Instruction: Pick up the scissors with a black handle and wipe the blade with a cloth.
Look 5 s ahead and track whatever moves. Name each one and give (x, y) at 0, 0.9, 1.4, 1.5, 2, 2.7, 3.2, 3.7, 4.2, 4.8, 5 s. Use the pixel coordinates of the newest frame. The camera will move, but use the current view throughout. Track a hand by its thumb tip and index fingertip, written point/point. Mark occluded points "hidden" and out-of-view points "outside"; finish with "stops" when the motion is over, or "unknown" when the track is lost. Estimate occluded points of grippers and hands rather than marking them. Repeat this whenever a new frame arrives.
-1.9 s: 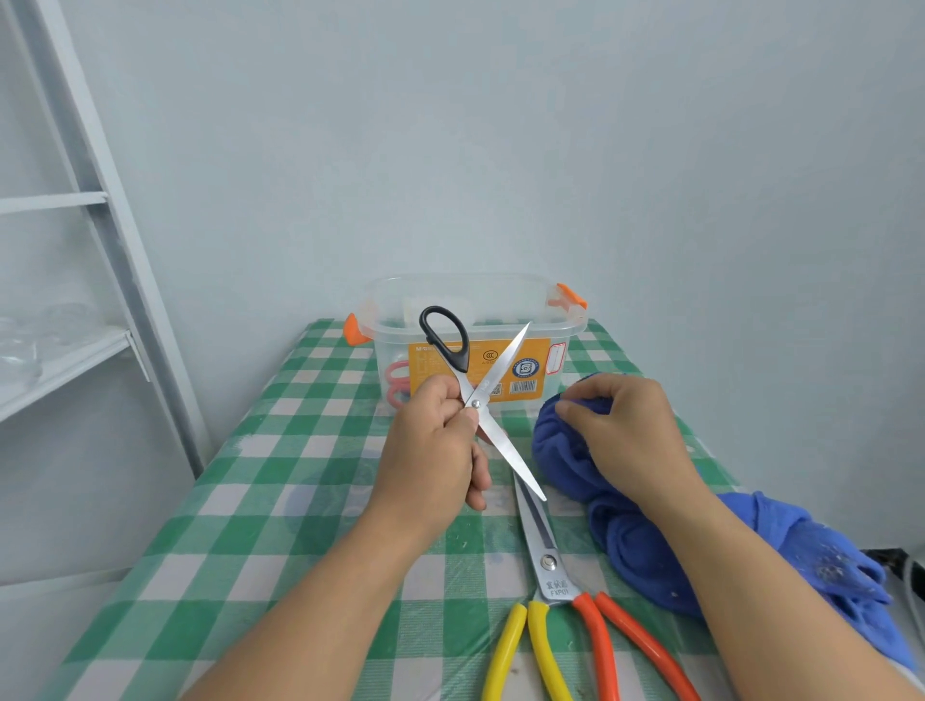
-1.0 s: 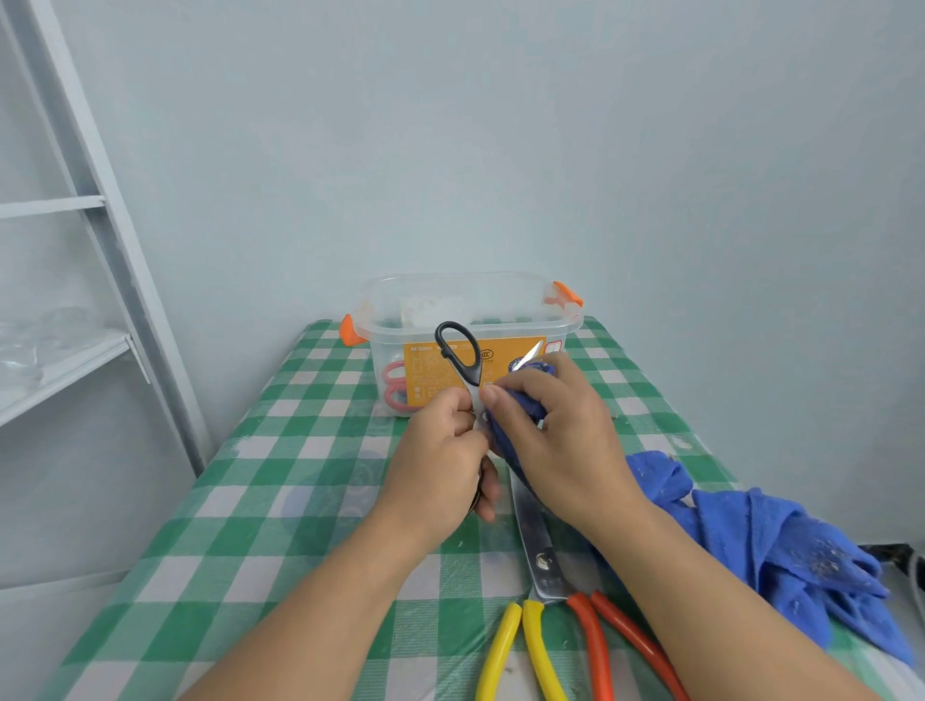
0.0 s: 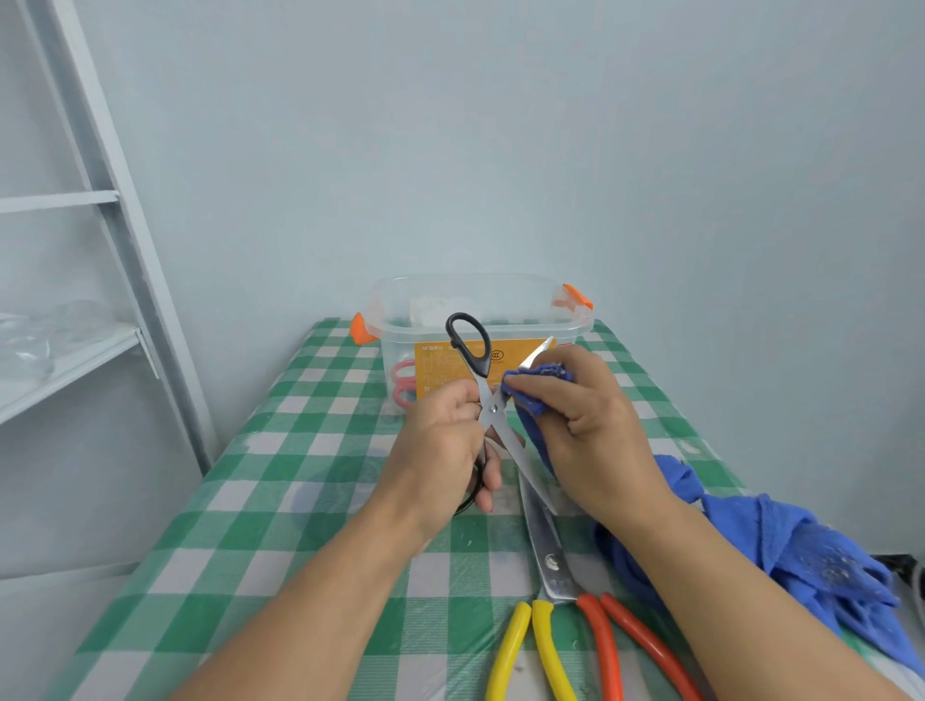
black-handled scissors: (494, 409) (482, 408) (487, 408) (482, 409) (493, 419) (490, 416) (482, 410) (478, 399) stops
left hand: (476, 449)/(509, 422) (472, 427)/(488, 426) (476, 425)/(499, 413) (475, 425)/(493, 416) (478, 438)/(507, 425) (460, 432)/(478, 429) (463, 423)/(492, 411) (473, 419)/(488, 414) (471, 414)/(490, 413) (463, 406)/(481, 401) (464, 409)/(479, 406)
right hand: (521, 395)/(501, 386) (509, 420)/(480, 404) (537, 401)/(510, 384) (527, 418)/(493, 397) (591, 371)/(572, 351) (551, 374)/(529, 385) (608, 362)/(597, 357) (487, 425)/(499, 426) (490, 421)/(496, 420) (493, 402)/(489, 406) (492, 402)/(490, 416)

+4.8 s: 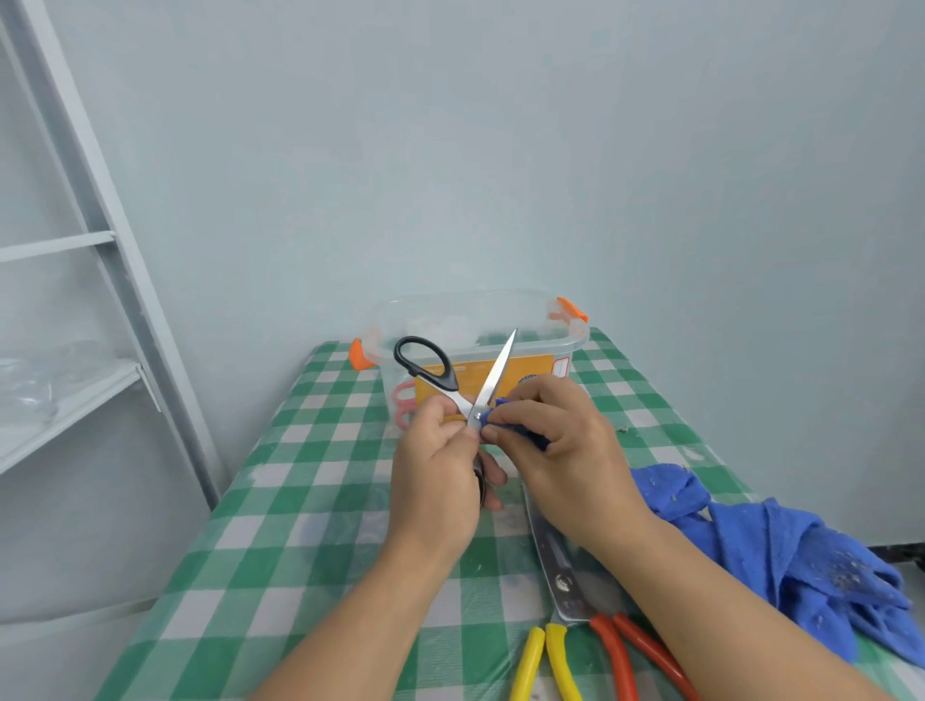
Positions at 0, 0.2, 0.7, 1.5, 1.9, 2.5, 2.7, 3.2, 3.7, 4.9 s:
black-handled scissors: (476, 415) (475, 418) (440, 408) (465, 415) (424, 396) (471, 406) (481, 410) (491, 404) stops
left hand: (465, 429)/(481, 423) (466, 431)/(480, 427) (425, 423)/(443, 420) (459, 430)/(474, 427) (412, 412)/(436, 407) (460, 415)/(472, 411) (481, 432)/(501, 416) (490, 447)/(505, 414) (492, 448)/(507, 404) (486, 448)/(506, 399)
right hand: (493, 424)/(490, 427) (493, 423)/(491, 437) (523, 440)/(520, 451) (489, 427)/(478, 425) (518, 428)/(508, 423) (524, 408)/(539, 380) (511, 430)/(499, 410) (520, 425)/(502, 412) (515, 419)/(499, 411) (523, 412)/(503, 412)

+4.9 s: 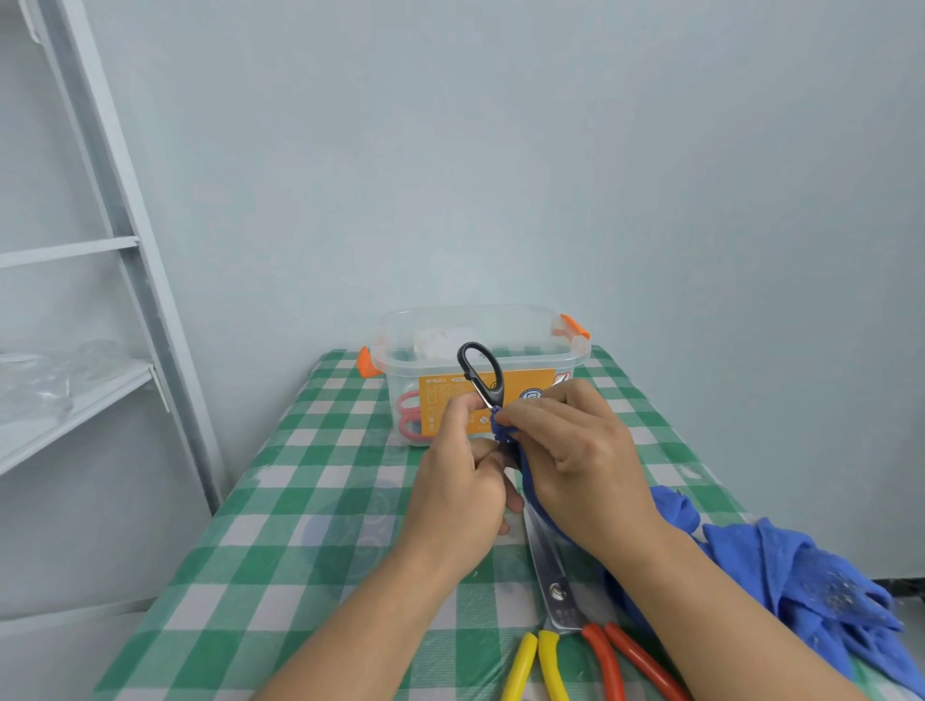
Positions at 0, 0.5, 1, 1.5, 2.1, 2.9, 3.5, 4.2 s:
black-handled scissors: (497, 409) (498, 411) (494, 435) (489, 418) (503, 422) (505, 425) (477, 428) (491, 437)
blue cloth: (717, 559) (717, 560) (701, 555) (699, 556) (697, 554) (710, 557) (717, 556) (720, 559)
left hand: (488, 455)/(509, 409) (485, 456)/(508, 412) (478, 452)/(475, 403) (480, 453)/(465, 378) (504, 454)/(452, 352) (523, 437)/(497, 374) (498, 447)/(521, 444) (494, 486)/(525, 458)
right hand: (525, 421)/(506, 421) (521, 420)/(501, 420) (584, 406)/(570, 393) (607, 409)/(594, 386) (582, 411)/(573, 392) (550, 424)/(552, 400) (549, 398)/(550, 412) (508, 430)/(491, 430)

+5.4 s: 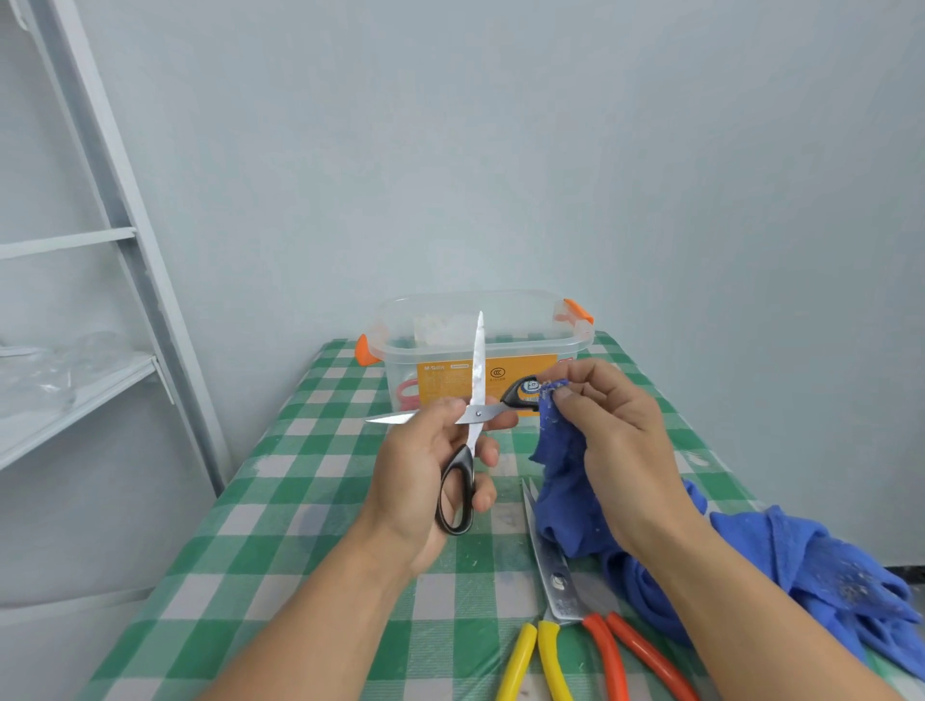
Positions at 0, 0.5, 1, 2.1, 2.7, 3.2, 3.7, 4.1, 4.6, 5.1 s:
black-handled scissors: (478, 413) (481, 401) (485, 413) (497, 420) (497, 427) (506, 425) (505, 430) (511, 423) (507, 431) (504, 431)
left hand: (464, 405)/(503, 409) (467, 400)/(499, 398) (475, 398)/(492, 412) (474, 384)/(489, 430) (475, 383)/(500, 432) (486, 384)/(511, 435) (482, 382)/(504, 431) (496, 383)/(522, 439) (487, 380)/(515, 428) (481, 379)/(508, 428)
right hand: (559, 391)/(539, 392) (548, 390)/(539, 388) (537, 415)/(538, 400) (511, 428)/(526, 456) (503, 430)/(533, 457) (485, 430)/(552, 464) (507, 437)/(535, 461) (503, 415)/(559, 455) (505, 427)/(545, 460) (503, 445)/(536, 466)

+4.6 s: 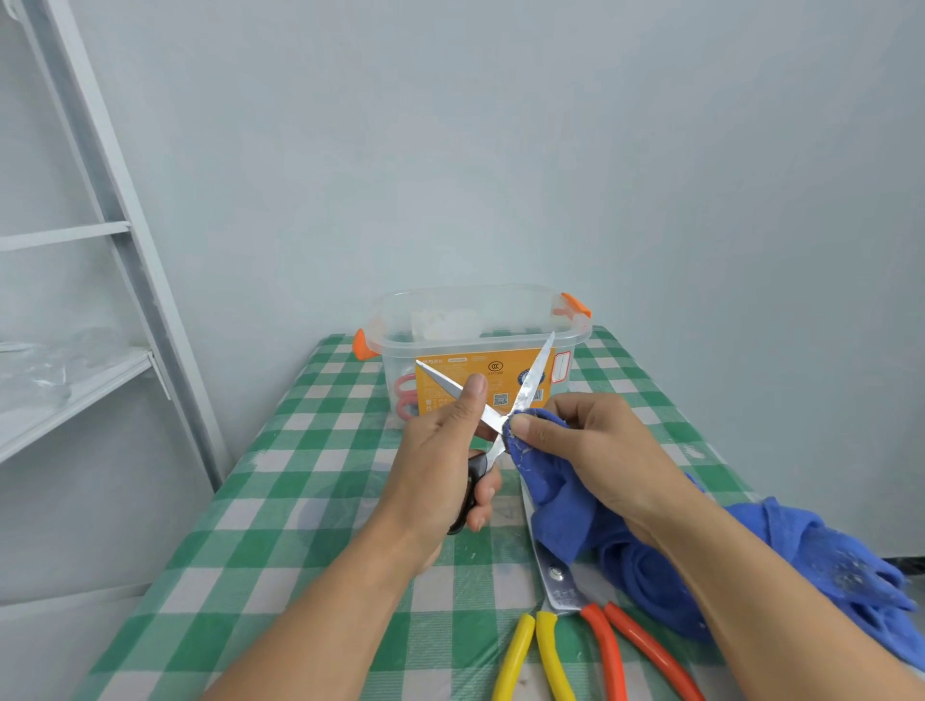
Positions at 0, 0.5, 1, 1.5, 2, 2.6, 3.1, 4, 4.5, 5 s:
black-handled scissors: (507, 423) (504, 423) (506, 423) (496, 424) (500, 422) (469, 402) (467, 394) (497, 394) (501, 392) (512, 397)
left hand: (487, 373)/(515, 421) (480, 371)/(507, 421) (493, 373)/(510, 429) (465, 366)/(482, 406) (470, 369)/(502, 419) (443, 374)/(465, 403) (436, 373)/(454, 385) (464, 382)/(484, 397) (465, 380)/(486, 397) (473, 383)/(496, 396)
right hand: (505, 420)/(544, 453) (503, 438)/(536, 459) (501, 409)/(558, 452) (517, 443)/(519, 430) (518, 430)/(521, 410) (565, 376)/(577, 370) (510, 419)/(512, 406) (475, 416)/(494, 437) (491, 420)/(504, 438) (491, 426)/(499, 445)

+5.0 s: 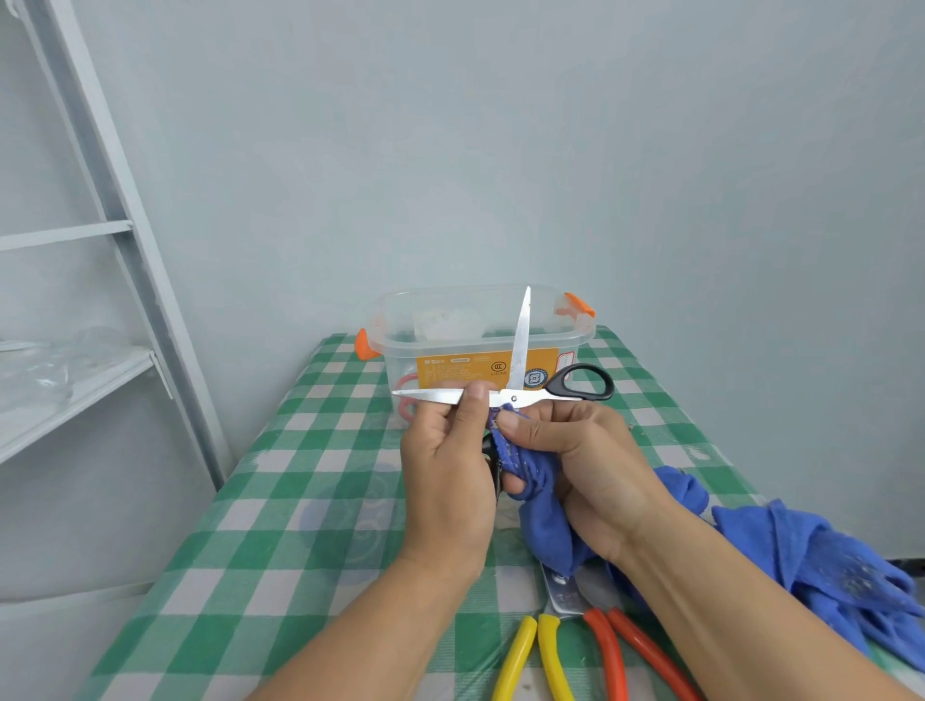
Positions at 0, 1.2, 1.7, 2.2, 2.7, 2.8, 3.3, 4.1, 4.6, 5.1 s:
black-handled scissors: (513, 397) (508, 398) (502, 394) (512, 398) (495, 389) (498, 389) (498, 398) (501, 395) stops
left hand: (473, 383)/(497, 397) (475, 388)/(497, 389) (468, 383)/(492, 390) (481, 387)/(502, 387) (459, 381)/(480, 381) (461, 381)/(482, 384) (465, 391)/(486, 392) (465, 386)/(491, 395) (469, 389)/(496, 409) (467, 387)/(494, 403)
right hand: (492, 427)/(500, 446) (504, 419)/(512, 429) (503, 421)/(521, 429) (500, 419)/(512, 434) (501, 416)/(521, 417) (494, 413)/(505, 415) (491, 412)/(499, 445) (493, 409)/(498, 434) stops

